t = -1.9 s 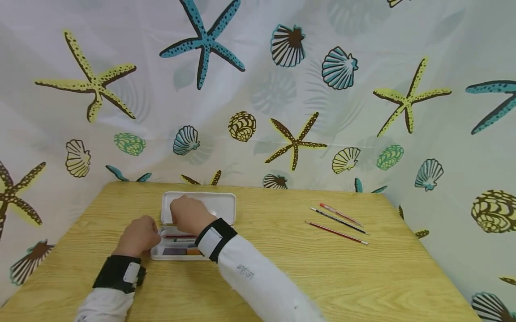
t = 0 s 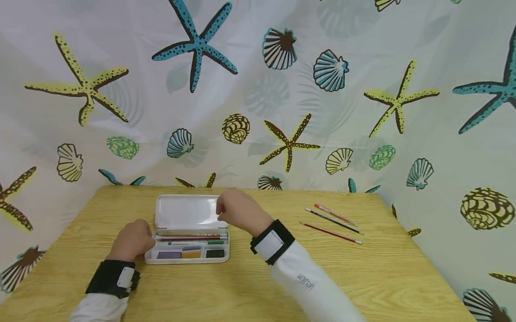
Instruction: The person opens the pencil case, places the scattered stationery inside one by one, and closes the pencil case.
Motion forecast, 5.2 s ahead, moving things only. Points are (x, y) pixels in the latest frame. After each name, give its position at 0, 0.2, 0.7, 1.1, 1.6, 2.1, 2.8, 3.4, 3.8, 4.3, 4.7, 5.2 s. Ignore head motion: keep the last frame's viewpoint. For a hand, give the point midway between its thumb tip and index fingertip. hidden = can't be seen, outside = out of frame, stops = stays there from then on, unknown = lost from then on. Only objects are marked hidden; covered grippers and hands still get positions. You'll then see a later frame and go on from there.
right hand: (223, 214) (237, 212) (271, 212) (293, 213) (312, 216) (326, 223) (327, 228) (327, 229) (327, 229) (328, 229) (328, 228) (325, 225)

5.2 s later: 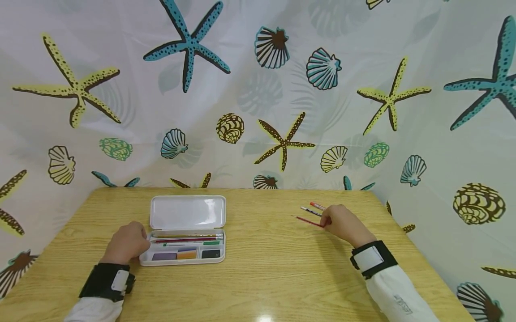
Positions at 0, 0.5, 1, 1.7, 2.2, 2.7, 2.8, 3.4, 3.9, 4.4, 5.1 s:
red pencil: (319, 225) (313, 220) (291, 214) (261, 213) (240, 206) (219, 209) (214, 209) (189, 211) (180, 216) (175, 228) (174, 233)
right hand: (321, 223) (316, 219) (296, 214) (267, 212) (249, 206) (231, 208) (227, 209) (204, 210) (193, 214) (189, 226) (187, 230)

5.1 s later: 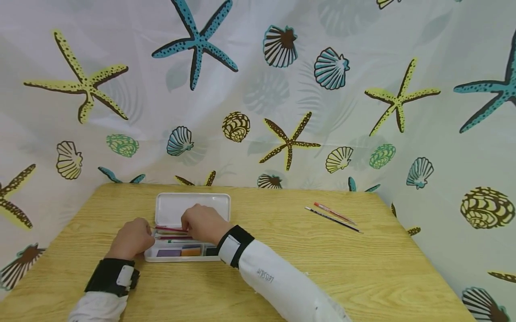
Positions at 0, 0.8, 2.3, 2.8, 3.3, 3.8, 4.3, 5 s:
red pencil: (179, 230) (182, 234) (191, 235) stops
right hand: (192, 228) (197, 227) (203, 226) (229, 217) (256, 207) (286, 200) (306, 199) (321, 205)

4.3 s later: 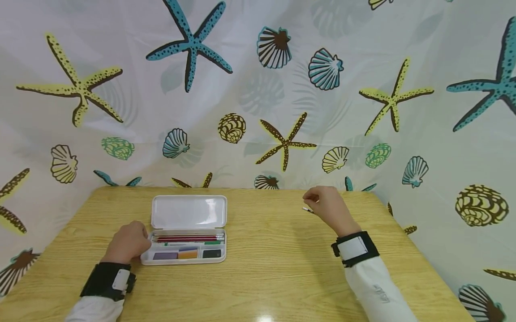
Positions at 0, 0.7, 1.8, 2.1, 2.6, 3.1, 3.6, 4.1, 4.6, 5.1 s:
dark blue pencil: (310, 211) (310, 211) (323, 216) (324, 216) (323, 219) (322, 220) (317, 214) (307, 208) (295, 206) (280, 205)
right hand: (303, 199) (318, 205) (323, 212) (323, 213) (324, 216) (324, 218) (321, 211) (310, 205) (299, 204) (285, 203)

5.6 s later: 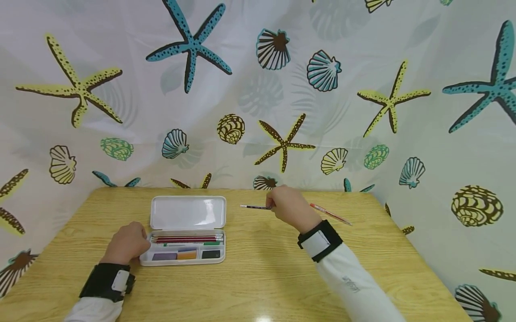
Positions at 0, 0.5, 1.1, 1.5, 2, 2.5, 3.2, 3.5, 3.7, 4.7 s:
dark blue pencil: (265, 207) (249, 211) (223, 211) (207, 214) (187, 215) (175, 220) (174, 228) (176, 230) (178, 232) (178, 239)
right hand: (271, 206) (256, 208) (232, 207) (217, 210) (198, 214) (186, 218) (185, 224) (188, 227) stops

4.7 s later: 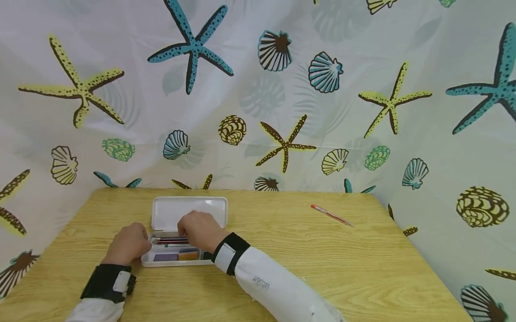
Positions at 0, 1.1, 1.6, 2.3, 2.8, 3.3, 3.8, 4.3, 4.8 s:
clear pen with red cap: (332, 216) (332, 216) (332, 216) (332, 216) (332, 216) (332, 216) (326, 205) (323, 213) (324, 214)
right hand: (190, 232) (212, 213) (247, 202) (293, 197) (309, 198) (316, 203) (322, 205) (324, 211) (325, 212)

